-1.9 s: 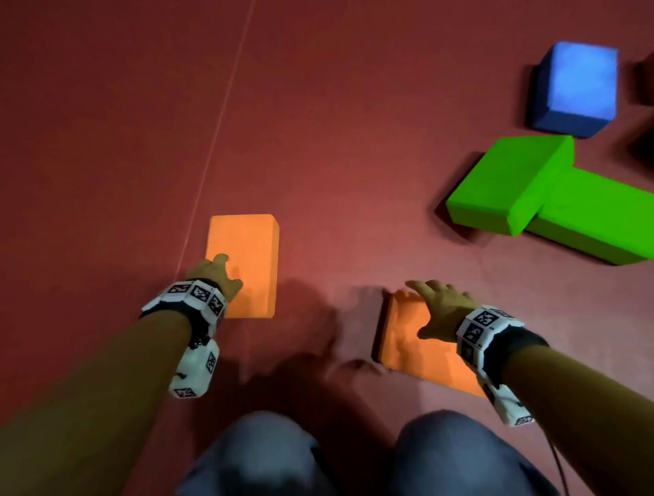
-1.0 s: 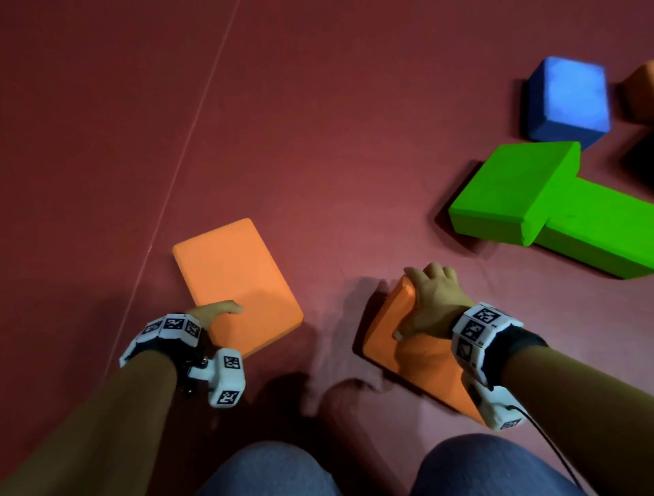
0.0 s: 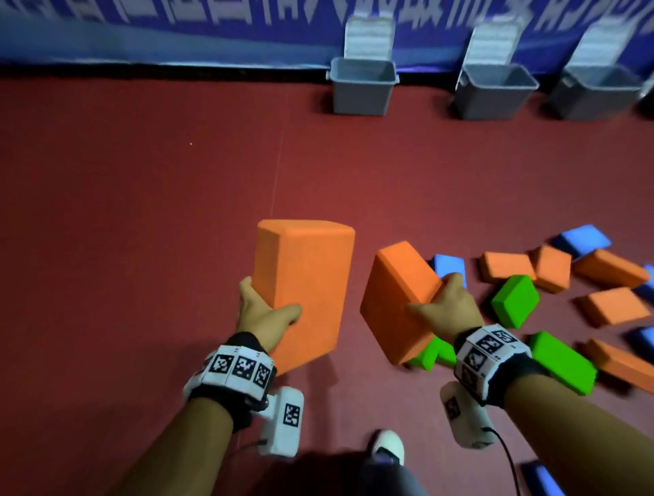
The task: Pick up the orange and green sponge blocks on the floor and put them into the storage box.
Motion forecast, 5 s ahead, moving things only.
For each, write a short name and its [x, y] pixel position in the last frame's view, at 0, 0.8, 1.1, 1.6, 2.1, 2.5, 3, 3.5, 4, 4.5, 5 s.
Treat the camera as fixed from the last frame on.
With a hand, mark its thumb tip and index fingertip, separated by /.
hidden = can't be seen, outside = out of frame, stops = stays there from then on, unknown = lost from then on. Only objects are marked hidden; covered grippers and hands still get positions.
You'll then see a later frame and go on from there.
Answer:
orange sponge block: [302, 291] [348, 69] [349, 31] outside outside outside [342, 6] [342, 44] [339, 75] [340, 82] [342, 82]
orange sponge block: [401, 302] [422, 90] [408, 45] [412, 6] outside outside [372, 7] [361, 40] [347, 64] [341, 77] [344, 77]
left hand: [294, 308]/[255, 276] [351, 74]/[316, 52] [348, 45]/[337, 40] outside outside outside [344, 0]/outside [343, 42]/[334, 41] [344, 71]/[333, 73] [340, 78]/[333, 80] [338, 57]/[334, 60]
right hand: [406, 305]/[438, 288] [425, 76]/[448, 69] [409, 36]/[431, 30] outside outside outside [372, 1]/[382, 2] [361, 36]/[368, 34] [346, 62]/[353, 60] [342, 71]/[348, 71] [349, 57]/[352, 59]

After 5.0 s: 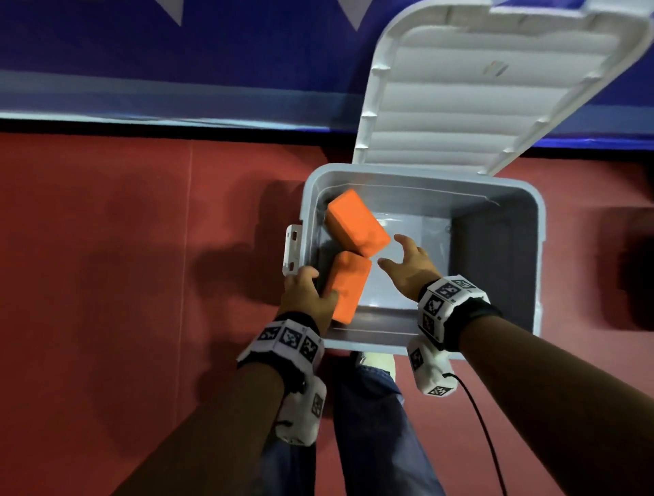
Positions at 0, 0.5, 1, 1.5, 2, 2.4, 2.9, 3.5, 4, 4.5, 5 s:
left hand: [333, 289]/[316, 274] [396, 437]/[369, 395] unknown
right hand: [382, 256]/[398, 233] [539, 435]/[534, 383] outside unknown

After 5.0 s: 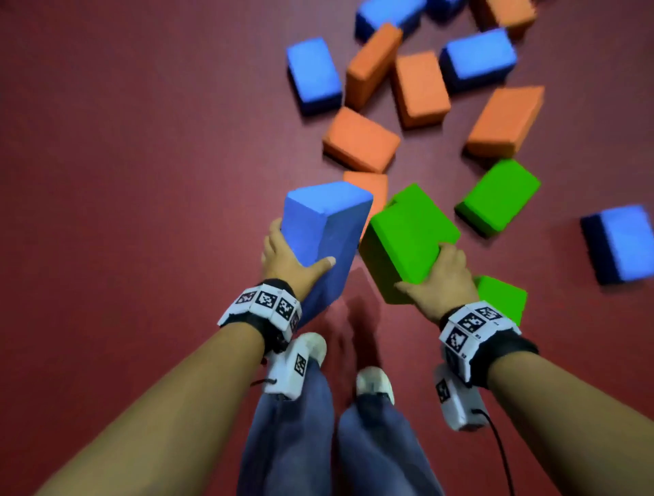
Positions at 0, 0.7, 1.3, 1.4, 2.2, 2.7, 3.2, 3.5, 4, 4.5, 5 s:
blue sponge block: [323, 243] hidden hidden hidden outside outside outside outside outside stops
green sponge block: [409, 241] outside hidden outside outside outside outside outside outside stops
right hand: [393, 283]/[437, 247] outside unknown

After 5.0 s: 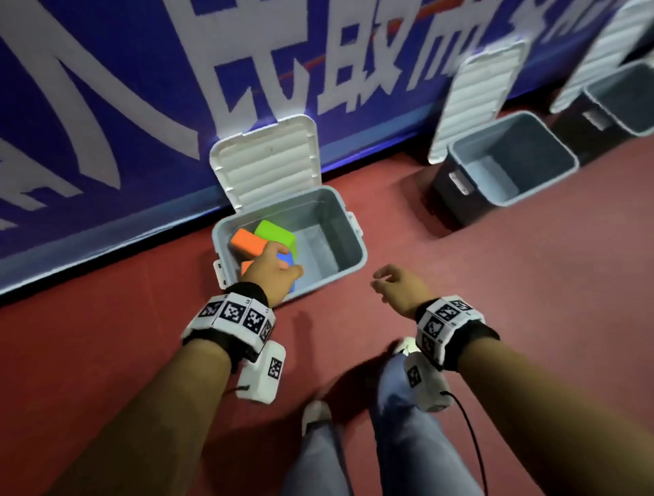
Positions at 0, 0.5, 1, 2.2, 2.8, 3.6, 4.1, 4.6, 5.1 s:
left hand: [302, 266]/[291, 252] [528, 438]/[510, 416] outside outside outside outside outside outside outside
right hand: [371, 282]/[372, 281] [571, 481]/[568, 483] outside outside outside outside outside outside outside

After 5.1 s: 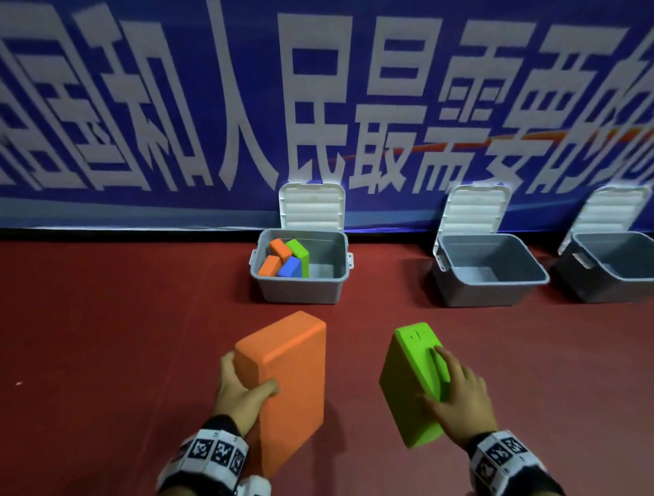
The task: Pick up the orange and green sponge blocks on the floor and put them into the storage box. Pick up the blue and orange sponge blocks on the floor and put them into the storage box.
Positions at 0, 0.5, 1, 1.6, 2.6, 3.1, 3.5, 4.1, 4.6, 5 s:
orange sponge block: [283, 387] [292, 263] [286, 216] [300, 238] [307, 268] [307, 268] [307, 268] [307, 268] [307, 268] hidden
green sponge block: [414, 382] [365, 276] [335, 222] [326, 234] [330, 257] stops
left hand: [279, 388]/[244, 348] [291, 265]/[264, 251] [281, 213]/[265, 214] [305, 240]/[289, 241] [306, 270]/[290, 267] [303, 230]/[294, 228] [301, 209]/[298, 208] [366, 222]/[367, 221] [492, 403]/[498, 397] outside
right hand: [417, 400]/[434, 349] [363, 272]/[375, 249] [332, 212]/[341, 199] [321, 230]/[330, 219] [327, 250]/[333, 247] [328, 237]/[334, 238] [317, 225]/[323, 229] [376, 250]/[381, 257] [498, 485]/outside outside

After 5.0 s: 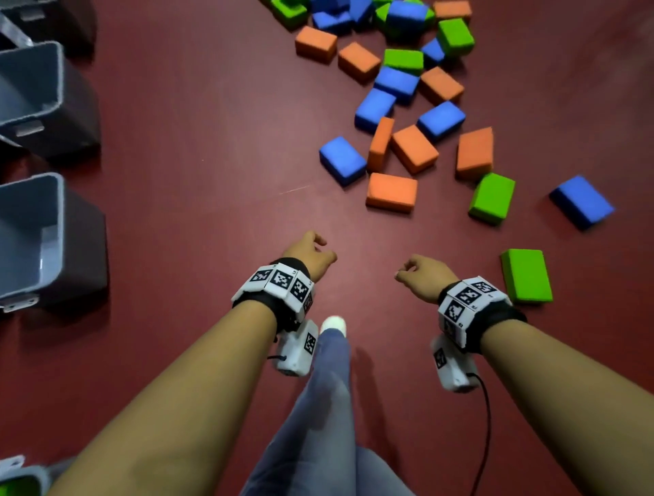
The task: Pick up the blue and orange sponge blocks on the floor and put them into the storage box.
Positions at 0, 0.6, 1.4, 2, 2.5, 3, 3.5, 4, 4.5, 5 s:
blue sponge block: [342, 160] [342, 160] [342, 160] [340, 156] [342, 153] [327, 136] [283, 120] [205, 377] outside outside
orange sponge block: [391, 191] [391, 191] [391, 191] [382, 191] [383, 188] [362, 148] [337, 85] [204, 232] [7, 433] outside
left hand: [334, 252]/[326, 243] [384, 154]/[375, 154] [357, 143]/[350, 144] [352, 167]/[338, 182] [350, 166]/[334, 176] [323, 139]/[303, 140] [268, 116]/[237, 123] [170, 393]/[131, 468] outside outside
right hand: [396, 274]/[401, 277] [435, 168]/[438, 171] [392, 156]/[392, 154] [380, 190]/[381, 178] [379, 189]/[382, 178] [372, 151]/[371, 134] [338, 97]/[316, 72] [217, 231]/[182, 210] [49, 397]/outside outside

